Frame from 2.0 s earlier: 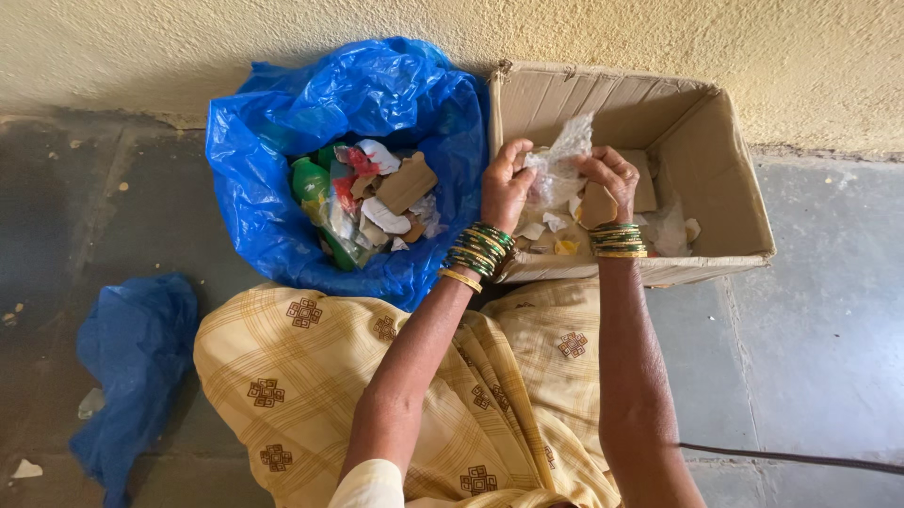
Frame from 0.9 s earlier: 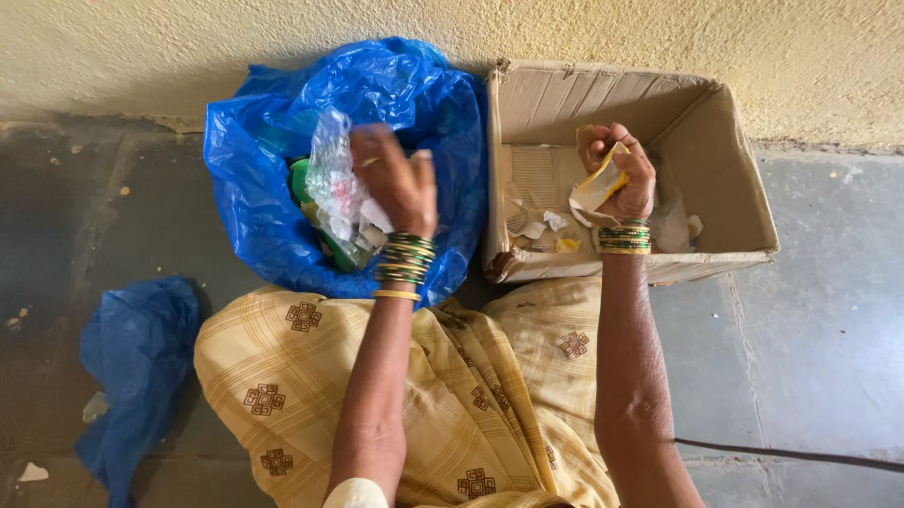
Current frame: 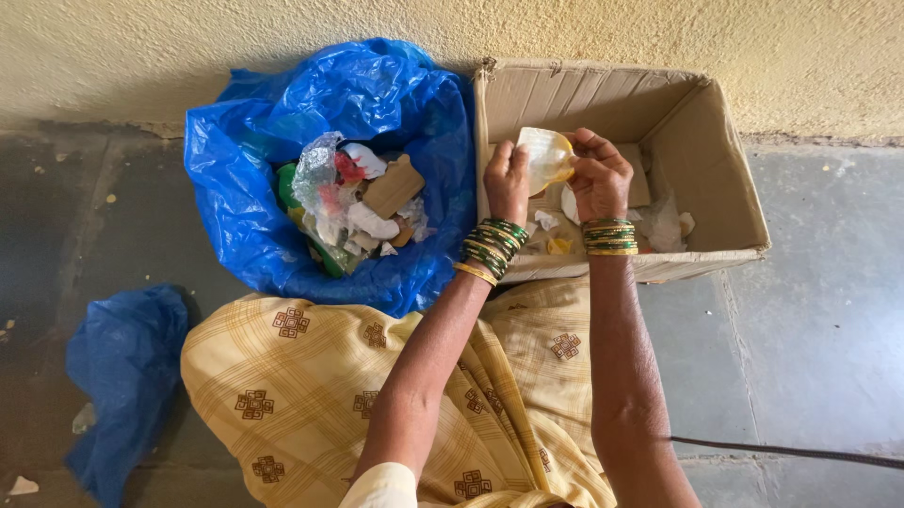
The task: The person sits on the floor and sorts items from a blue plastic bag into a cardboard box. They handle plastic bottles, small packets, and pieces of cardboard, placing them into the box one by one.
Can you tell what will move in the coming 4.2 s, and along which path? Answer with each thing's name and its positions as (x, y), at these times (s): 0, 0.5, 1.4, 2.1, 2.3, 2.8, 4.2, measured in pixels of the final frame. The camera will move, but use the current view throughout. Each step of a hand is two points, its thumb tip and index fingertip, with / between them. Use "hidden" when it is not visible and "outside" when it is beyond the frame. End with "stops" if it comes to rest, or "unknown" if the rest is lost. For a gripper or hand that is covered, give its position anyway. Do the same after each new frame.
white and yellow carton piece: (545, 158) (467, 146) (356, 164) stops
small brown cardboard scrap: (584, 142) (595, 145) (561, 160) hidden hidden hidden hidden
left hand: (525, 146)/(525, 152) (446, 147)/(443, 143) (555, 188)/(552, 157) (415, 231)/(387, 196) (426, 234)/(401, 202) (432, 239)/(412, 208) (432, 241)/(412, 214)
right hand: (580, 157)/(582, 130) (627, 152)/(625, 152) (598, 167)/(600, 170) (566, 159)/(558, 158) (525, 182)/(529, 171) (503, 235)/(497, 207) (515, 258)/(500, 256)

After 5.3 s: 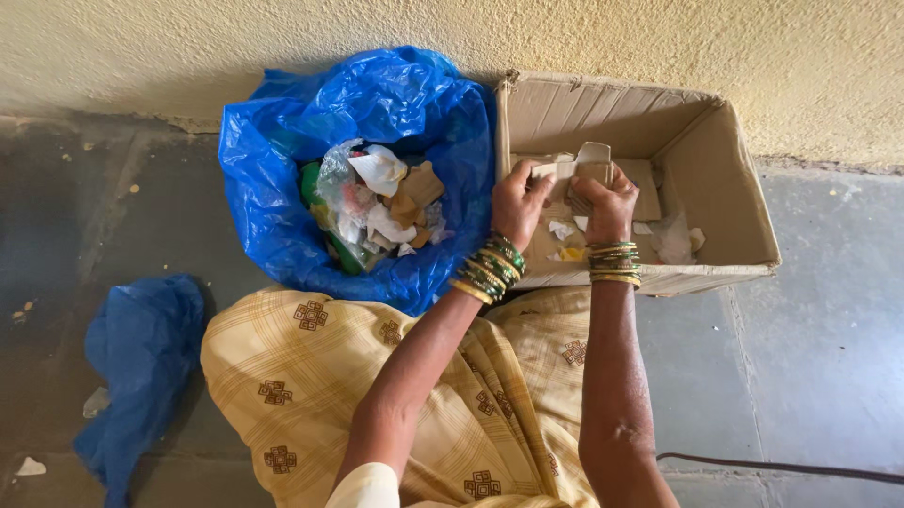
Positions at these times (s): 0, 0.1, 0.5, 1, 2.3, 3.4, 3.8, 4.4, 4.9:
tan cardboard piece: (554, 171) (543, 170) (434, 155) (332, 174) stops
white-faced cardboard piece: hidden hidden (565, 162) (561, 164) (546, 161) (354, 186) stops
corrugated cardboard square: (593, 172) (594, 170) (595, 175) (590, 175) (554, 191) (552, 189) (546, 188) (478, 165) (369, 208)
left hand: (554, 175)/(547, 170) (539, 168)/(541, 165) (424, 164)/(426, 159) (462, 173)/(420, 152) (534, 178)/(531, 183) (502, 186)/(487, 168) (563, 206)/(529, 164) (497, 182)/(456, 145) (439, 239)/(416, 208)
right hand: (580, 177)/(583, 166) (581, 177)/(583, 169) (581, 178)/(585, 169) (577, 180)/(583, 170) (562, 183)/(564, 163) (573, 180)/(577, 172) (569, 183)/(573, 179) (578, 175)/(578, 170) (557, 184)/(563, 177)

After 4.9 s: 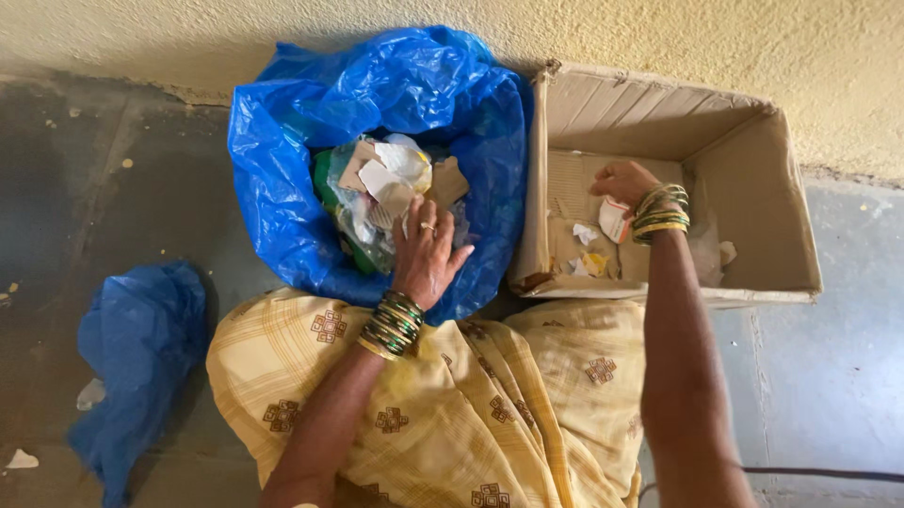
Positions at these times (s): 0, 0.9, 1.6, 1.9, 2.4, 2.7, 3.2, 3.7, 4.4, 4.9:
white paper scrap: hidden hidden hidden (585, 239) (618, 210) (620, 215) (599, 202) (579, 196) (500, 171) (328, 177)
white printed paper scrap: hidden hidden hidden hidden hidden hidden (627, 196) (634, 200) (652, 209) (645, 215)
left hand: (470, 247)/(447, 211) (470, 246)/(451, 217) (473, 245)/(456, 218) (472, 242)/(454, 220) (483, 232)/(472, 213) (604, 221)/(585, 203) (589, 186)/(593, 181) (577, 187)/(581, 190) (489, 164)/(508, 165) (619, 204)/(614, 204)
right hand: (593, 191)/(598, 182) (577, 278)/(575, 277) (558, 275)/(546, 269) (583, 229)/(582, 228) (621, 206)/(627, 187) (620, 221)/(629, 192) (622, 214)/(631, 192) (645, 209)/(643, 210) (652, 210)/(667, 216) (643, 219)/(650, 196)

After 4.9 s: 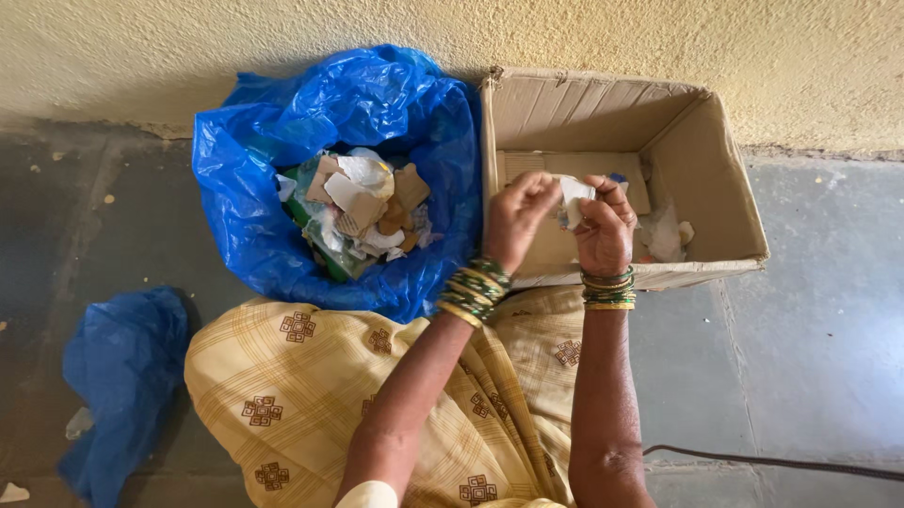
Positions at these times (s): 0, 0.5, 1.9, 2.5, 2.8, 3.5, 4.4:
white printed paper scrap: (573, 195) (521, 185) (295, 195) (295, 195) hidden hidden hidden
light beige cardboard square: hidden (568, 189) (558, 195) (321, 155) (294, 194) stops
left hand: (556, 189)/(555, 191) (506, 175)/(512, 176) (544, 181)/(542, 197) (335, 159)/(324, 153) (349, 221)/(324, 206) (414, 248)/(396, 229) (424, 254)/(404, 231)
right hand: (588, 203)/(591, 181) (593, 193)/(595, 183) (559, 208)/(578, 169) (605, 186)/(604, 165) (582, 208)/(601, 167) (409, 180)/(403, 146) (563, 237)/(587, 206)

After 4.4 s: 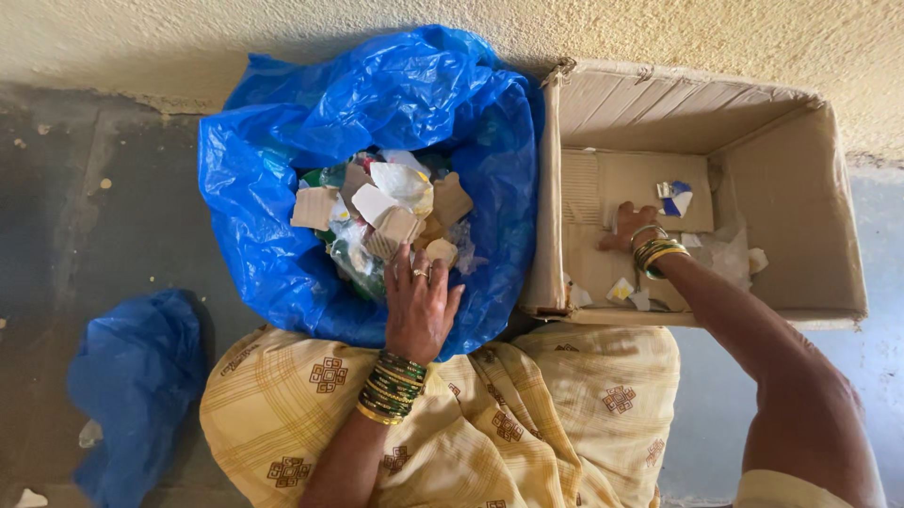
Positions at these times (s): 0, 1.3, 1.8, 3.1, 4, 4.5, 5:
white card with orange stripe: hidden hidden hidden (636, 199) (630, 227) (645, 210) (640, 223)
small crumpled white scrap: hidden hidden hidden hidden (601, 177) (377, 182) hidden
left hand: (462, 287)/(440, 259) (465, 287)/(442, 261) (463, 289)/(441, 263) (461, 285)/(440, 261) (614, 177)/(617, 178) (419, 182)/(401, 176) (634, 203)/(611, 216)
right hand: (600, 247)/(630, 214) (534, 250)/(529, 241) (533, 280)/(531, 283) (638, 180)/(646, 178) (637, 222)/(651, 202) (660, 208)/(677, 196) (655, 218)/(670, 207)

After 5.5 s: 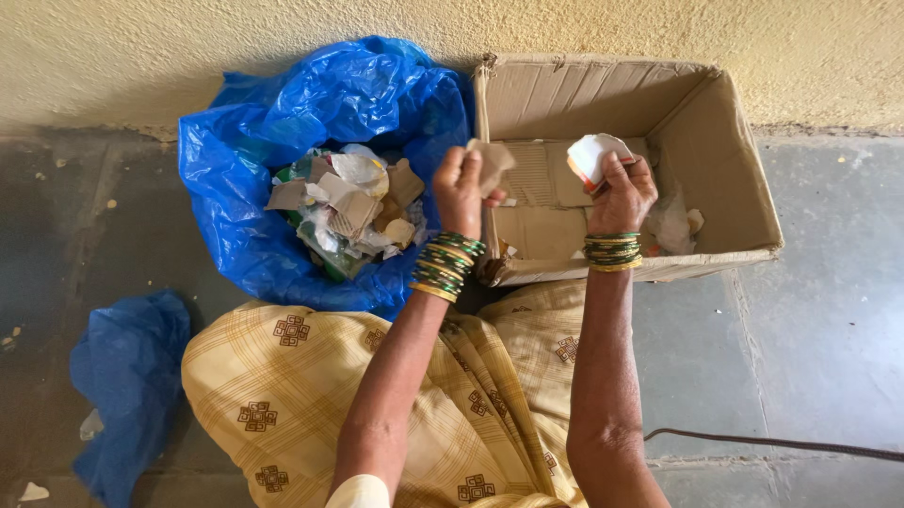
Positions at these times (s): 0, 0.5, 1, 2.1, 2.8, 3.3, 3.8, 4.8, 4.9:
white card with orange stripe: (596, 159) (538, 168) (402, 205) (402, 205) (402, 205) (402, 205) (402, 205) hidden hidden
rounded brown cardboard scrap: (490, 165) (421, 182) (358, 198) (358, 198) (358, 198) (358, 198) (358, 198) hidden hidden
translucent bubble wrap piece: (671, 222) (671, 222) (671, 222) hidden (619, 247) (549, 187) (430, 220) (386, 215) (388, 214)
left hand: (473, 151)/(482, 162) (357, 187)/(324, 169) (476, 288)/(462, 229) (475, 277)/(457, 231) (473, 276)/(455, 233) (469, 247)/(454, 219) (420, 210)/(423, 218) (344, 204)/(339, 194) (345, 205)/(338, 191)
right hand: (616, 153)/(617, 161) (570, 147)/(564, 156) (551, 118)/(554, 122) (656, 283)/(667, 284) (606, 244)/(601, 245) (557, 165)/(551, 166) (460, 190)/(450, 188) (469, 201)/(469, 199) (475, 200)/(474, 199)

